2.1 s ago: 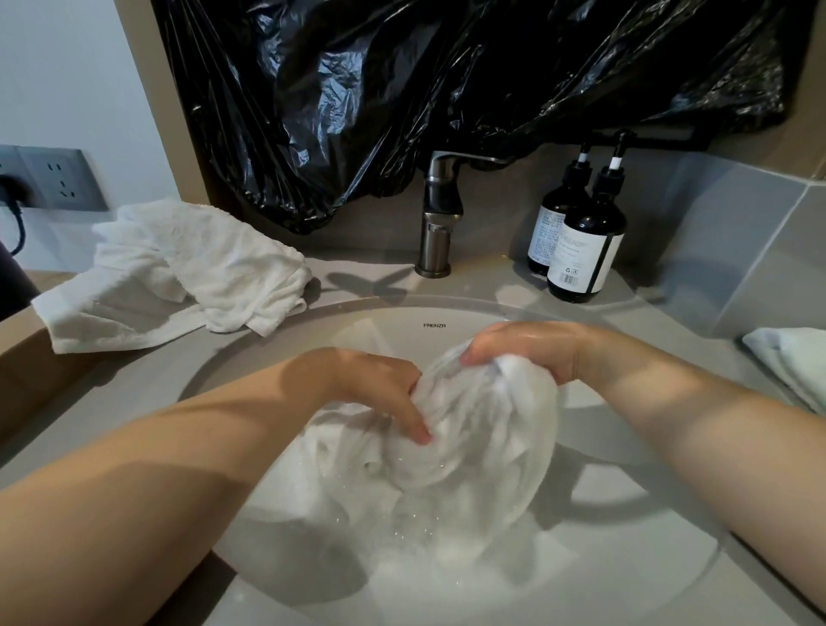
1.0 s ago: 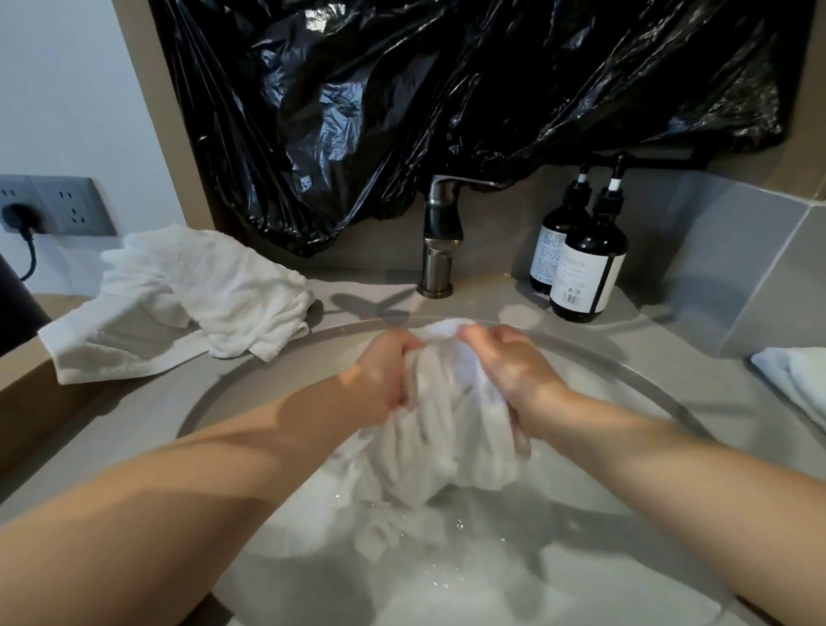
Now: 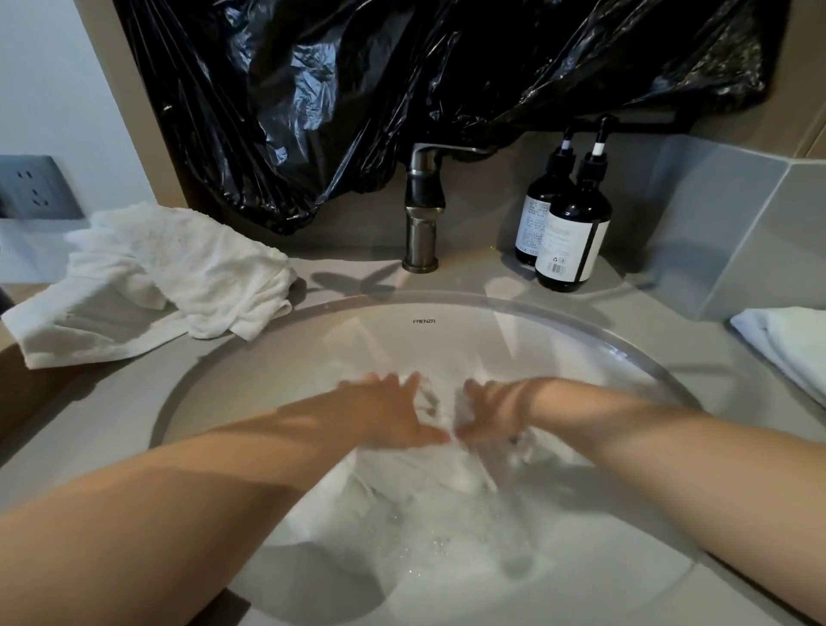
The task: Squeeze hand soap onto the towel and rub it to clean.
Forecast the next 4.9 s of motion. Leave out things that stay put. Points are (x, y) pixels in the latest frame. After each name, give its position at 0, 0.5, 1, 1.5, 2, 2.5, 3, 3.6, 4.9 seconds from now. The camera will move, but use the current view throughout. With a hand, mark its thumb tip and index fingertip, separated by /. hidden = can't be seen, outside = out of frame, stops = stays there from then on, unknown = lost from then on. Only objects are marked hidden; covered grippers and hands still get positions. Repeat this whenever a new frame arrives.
wet white towel: (432, 465) (421, 426) (420, 438) (419, 454) (402, 473) (442, 379) (441, 439) (434, 410) (435, 425)
left hand: (446, 429)/(418, 373) (410, 353)/(420, 371) (411, 369)/(375, 399) (340, 433)/(348, 438) (376, 495)/(382, 463) (384, 314)/(387, 335) (392, 410)/(356, 413) (386, 388)/(387, 383) (340, 452)/(385, 425)
right hand: (464, 430)/(472, 409) (431, 332)/(441, 357) (495, 386)/(508, 391) (452, 437)/(455, 420) (436, 511)/(409, 426) (440, 303)/(451, 318) (450, 403)/(484, 404) (458, 380)/(462, 383) (489, 418)/(466, 394)

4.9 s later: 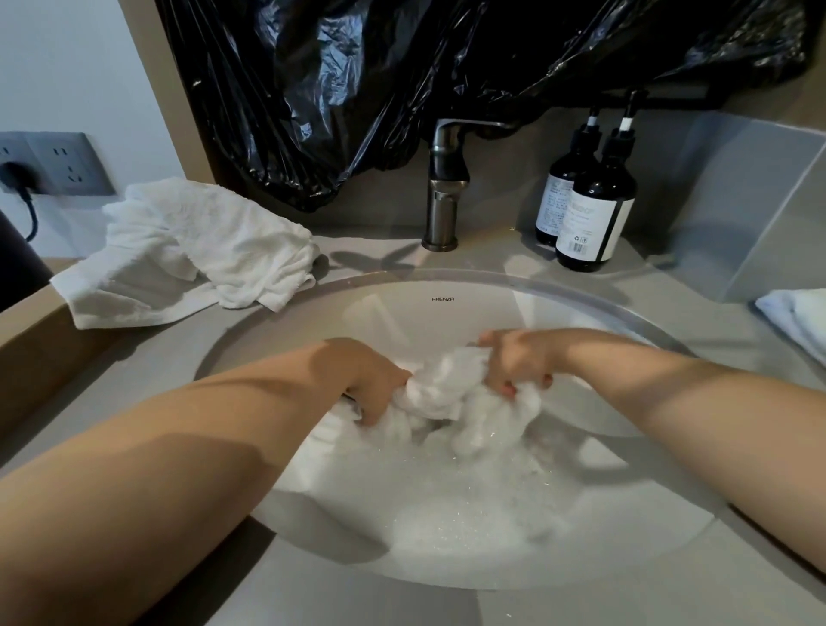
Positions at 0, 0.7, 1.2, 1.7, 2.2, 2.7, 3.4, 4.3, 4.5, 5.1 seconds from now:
wet white towel: (452, 400) (449, 416) (433, 373) (441, 383) (446, 371) (478, 344) (483, 276) (459, 452) (455, 420) (429, 375)
left hand: (360, 423)/(402, 399) (409, 434)/(423, 413) (395, 347)/(412, 339) (425, 357)/(440, 348) (415, 353)/(399, 340) (484, 345)/(474, 282) (492, 306)/(488, 265) (433, 464)/(398, 431) (430, 419)/(420, 410) (444, 302)/(446, 324)
right hand: (505, 394)/(483, 371) (466, 432)/(444, 354) (477, 397)/(481, 380) (458, 401)/(441, 329) (449, 335)/(453, 328) (468, 216)/(485, 207) outside (530, 467)/(476, 407) (504, 430)/(488, 401) (457, 316)/(457, 334)

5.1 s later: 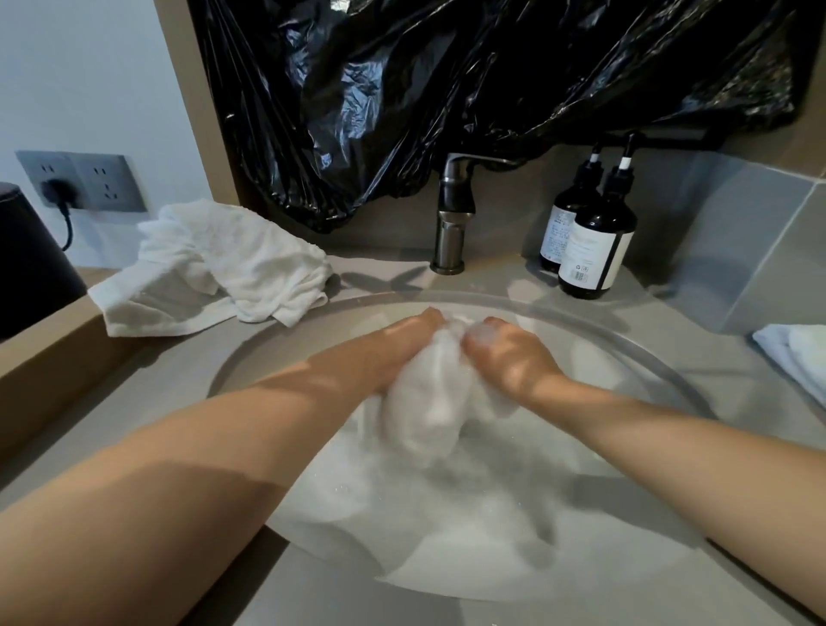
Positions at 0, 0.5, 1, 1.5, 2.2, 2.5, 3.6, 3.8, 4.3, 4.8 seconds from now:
wet white towel: (432, 394) (457, 439) (432, 410) (440, 401) (433, 468) (430, 501) stops
left hand: (449, 324)/(450, 345) (430, 483)/(439, 396) (431, 386)/(426, 380) (456, 335)/(465, 362) unknown
right hand: (461, 338)/(460, 355) (493, 461)/(492, 417) (488, 376)/(494, 373) (484, 322)/(487, 335) (475, 462)/(466, 454) (473, 470)/(460, 482) (464, 448)/(452, 440) (466, 451)/(451, 441) (458, 444)/(451, 442) (458, 430)/(460, 433)

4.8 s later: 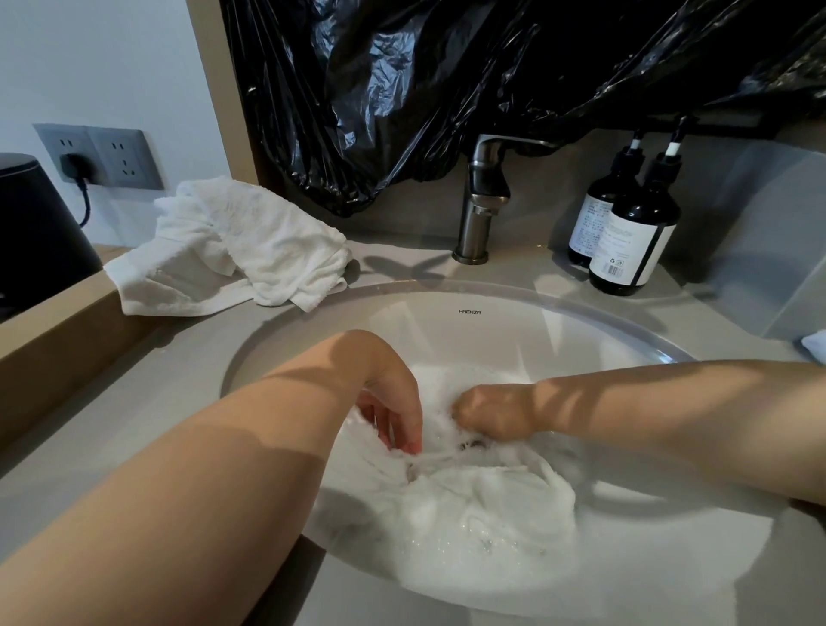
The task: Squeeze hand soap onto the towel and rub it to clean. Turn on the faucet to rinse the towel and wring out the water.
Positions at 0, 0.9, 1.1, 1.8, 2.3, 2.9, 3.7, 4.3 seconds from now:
wet white towel: (458, 497) (450, 501) (469, 492) (456, 393) (473, 454) (475, 358) (447, 361) (428, 377)
chrome faucet lever: (512, 141) (512, 141) (512, 141) (512, 141) (512, 141) (512, 141) (512, 141) (513, 115)
metal drain stopper: (472, 444) (482, 491) stops
left hand: (409, 443)/(410, 451) (419, 496)/(409, 461) (412, 489)/(408, 459) (478, 322)/(476, 351) (437, 514)/(456, 414) (476, 383)/(497, 341) (474, 325)/(492, 318) (475, 304)/(472, 297)
right hand: (474, 425)/(476, 429) (490, 518)/(466, 446) (508, 496)/(481, 447) (519, 339)/(507, 329) (500, 492)/(503, 413) (516, 255)/(491, 224) (572, 229)/(548, 216) (575, 98)/(545, 122)

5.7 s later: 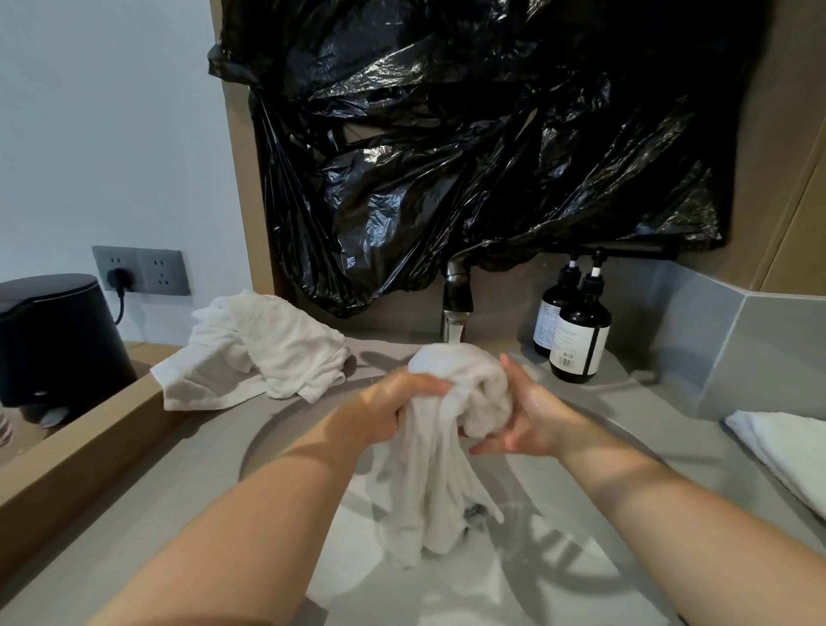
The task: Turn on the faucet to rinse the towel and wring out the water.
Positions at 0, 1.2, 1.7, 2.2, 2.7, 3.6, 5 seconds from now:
wet white towel: (436, 439) (426, 461) (442, 454) (436, 457) (444, 451) (436, 468) (447, 466)
left hand: (456, 394)/(460, 390) (447, 357)/(460, 377) (472, 391)/(464, 383) (416, 345)/(423, 371) (424, 360)/(443, 381) (446, 357)/(447, 380) (407, 344)/(407, 360)
right hand: (497, 357)/(459, 387) (457, 359)/(465, 369) (463, 340)/(455, 373) (484, 359)/(474, 377) (466, 350)/(465, 368) (457, 385)/(449, 383) (466, 416)/(456, 433)

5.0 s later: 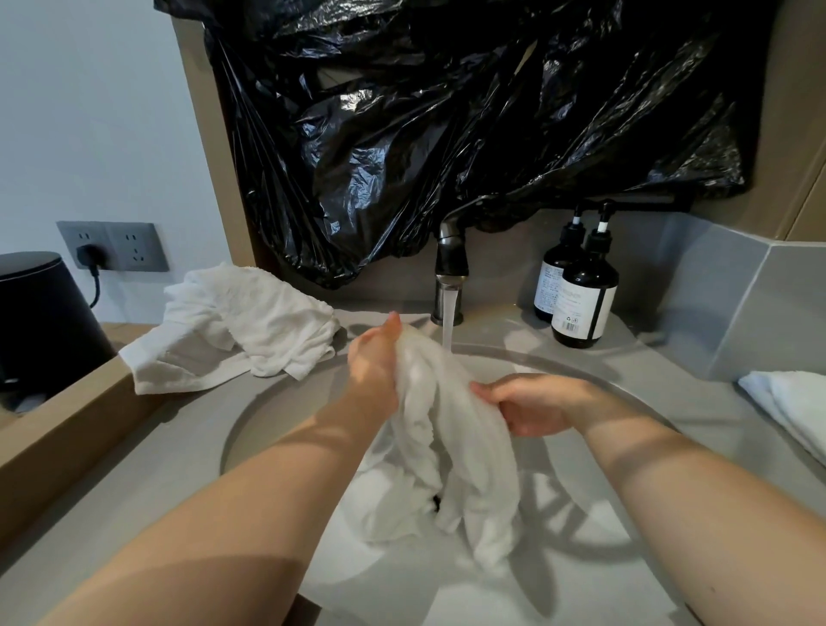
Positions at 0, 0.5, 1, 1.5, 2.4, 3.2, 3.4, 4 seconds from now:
wet white towel: (445, 439) (440, 441) (450, 439) (426, 432) (437, 426) (444, 423) (442, 426) (438, 427)
left hand: (399, 313)/(400, 331) (430, 347)/(444, 359) (453, 333)/(462, 357) (376, 298)/(382, 325) (446, 376)/(452, 379) (434, 325)/(460, 352) (424, 328)/(442, 356) (434, 333)/(456, 352)
right hand: (464, 387)/(454, 405) (449, 324)/(447, 350) (464, 322)/(465, 353) (499, 478)/(480, 462) (454, 341)/(456, 341) (454, 321)/(454, 342) (460, 315)/(452, 333) (458, 321)/(451, 342)

